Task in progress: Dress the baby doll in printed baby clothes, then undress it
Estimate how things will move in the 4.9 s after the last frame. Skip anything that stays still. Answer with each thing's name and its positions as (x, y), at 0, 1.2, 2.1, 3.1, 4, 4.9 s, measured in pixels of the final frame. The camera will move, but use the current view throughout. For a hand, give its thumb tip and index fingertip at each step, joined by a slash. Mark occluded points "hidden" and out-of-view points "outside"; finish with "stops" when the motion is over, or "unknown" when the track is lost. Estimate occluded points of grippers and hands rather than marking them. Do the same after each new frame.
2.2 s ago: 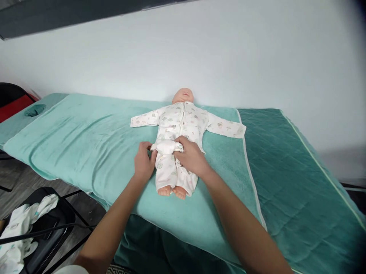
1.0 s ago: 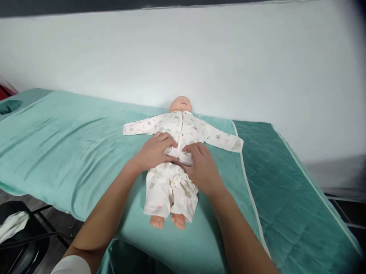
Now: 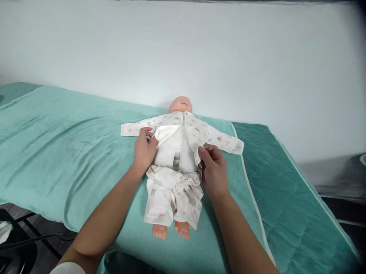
printed baby shirt: (183, 128) (181, 139) (181, 136) stops
right hand: (200, 148)/(202, 151) (237, 162)/(244, 163) (199, 174)/(195, 172) (193, 183)/(198, 182) (193, 153)/(198, 157) (194, 156)/(199, 160)

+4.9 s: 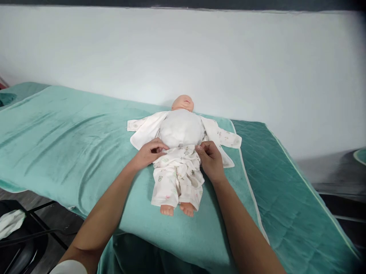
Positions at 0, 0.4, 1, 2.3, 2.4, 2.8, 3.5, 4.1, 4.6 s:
left hand: (168, 152)/(169, 151) (170, 157)/(168, 157) (154, 143)/(151, 137) (163, 141)/(164, 135) (164, 143)/(164, 135) (165, 143)/(164, 138) (159, 147)/(163, 136) (163, 149)/(167, 144) (163, 143)/(160, 140)
right hand: (196, 147)/(200, 151) (190, 153)/(193, 155) (194, 147)/(195, 153) (200, 151)/(200, 145) (200, 151)/(200, 145) (195, 150)/(197, 148) (196, 151)/(198, 160) (201, 156)/(197, 152) (202, 148)/(204, 156)

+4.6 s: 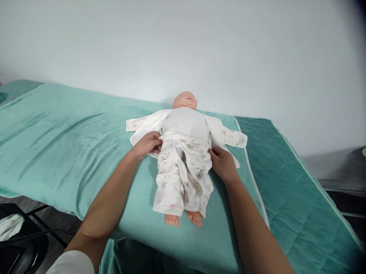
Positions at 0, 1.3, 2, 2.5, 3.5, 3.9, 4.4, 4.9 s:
printed baby pants: (184, 174) (184, 171) (182, 174) (183, 170) stops
left hand: (163, 144)/(160, 141) (162, 141)/(165, 135) (176, 140)/(172, 136) (177, 131)/(175, 133) (181, 115)/(181, 118) (179, 119)/(175, 121) (163, 130)/(163, 131) (163, 132)/(165, 133)
right hand: (206, 149)/(207, 157) (202, 147)/(204, 144) (195, 147)/(201, 148) (197, 129)/(201, 135) (197, 125)/(200, 134) (208, 121)/(209, 132) (201, 140)/(203, 139) (199, 141)/(199, 140)

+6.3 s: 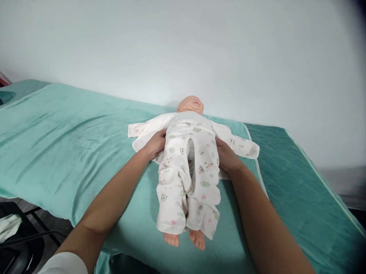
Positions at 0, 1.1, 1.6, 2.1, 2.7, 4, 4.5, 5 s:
left hand: (178, 141)/(181, 133) (177, 135)/(177, 130) (166, 127)/(168, 127) (174, 128)/(178, 125) (177, 129)/(176, 128) (180, 128)/(178, 126) (180, 117)/(174, 120) (182, 115)/(182, 115)
right hand: (199, 145)/(197, 137) (202, 142)/(199, 138) (206, 139)/(207, 137) (209, 133)/(209, 131) (204, 137)/(207, 137) (197, 127)/(200, 128) (197, 119)/(199, 123) (196, 115)/(201, 119)

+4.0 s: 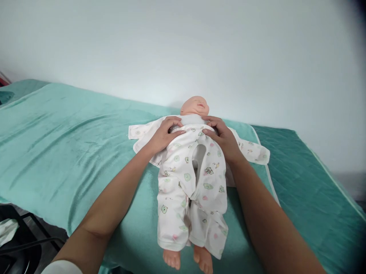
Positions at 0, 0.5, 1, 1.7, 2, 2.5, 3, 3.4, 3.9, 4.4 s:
printed baby pants: (193, 186) (192, 180) (192, 180) (190, 177) (189, 174) (190, 175) (187, 176) (188, 180) (187, 185) (189, 185)
left hand: (185, 131)/(182, 129) (184, 119)/(177, 122) (186, 116)/(186, 116) (177, 125)/(183, 122) (169, 135)/(176, 125) (166, 144)/(170, 134) (152, 214)/(154, 214) (152, 234)/(154, 233) (154, 256)/(159, 252) (198, 248)/(199, 246)
right hand: (203, 130)/(206, 131) (203, 122)/(205, 126) (201, 117)/(207, 121) (213, 135)/(208, 128) (211, 150)/(209, 137) (223, 167)/(222, 154) (182, 239)/(179, 235) (179, 247)/(174, 246) (207, 253)/(207, 239) outside

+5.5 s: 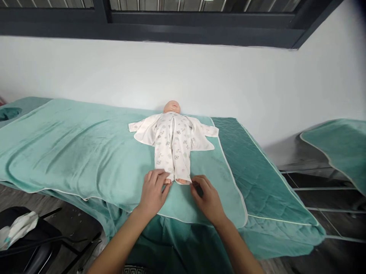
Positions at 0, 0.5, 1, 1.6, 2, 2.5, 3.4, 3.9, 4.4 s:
left hand: (170, 183)/(171, 175) (165, 184)/(170, 183) (153, 163)/(155, 159) (160, 147)/(163, 145) (161, 148)/(163, 143) (158, 148)/(157, 151) (150, 144)/(154, 144) (140, 139)/(133, 138) (138, 139)/(137, 141)
right hand: (193, 185)/(190, 182) (193, 184)/(189, 179) (195, 174)/(193, 166) (185, 152)/(181, 149) (183, 153)/(182, 150) (182, 154)/(180, 149) (195, 147)/(193, 147) (208, 144)/(214, 147) (181, 139)/(179, 140)

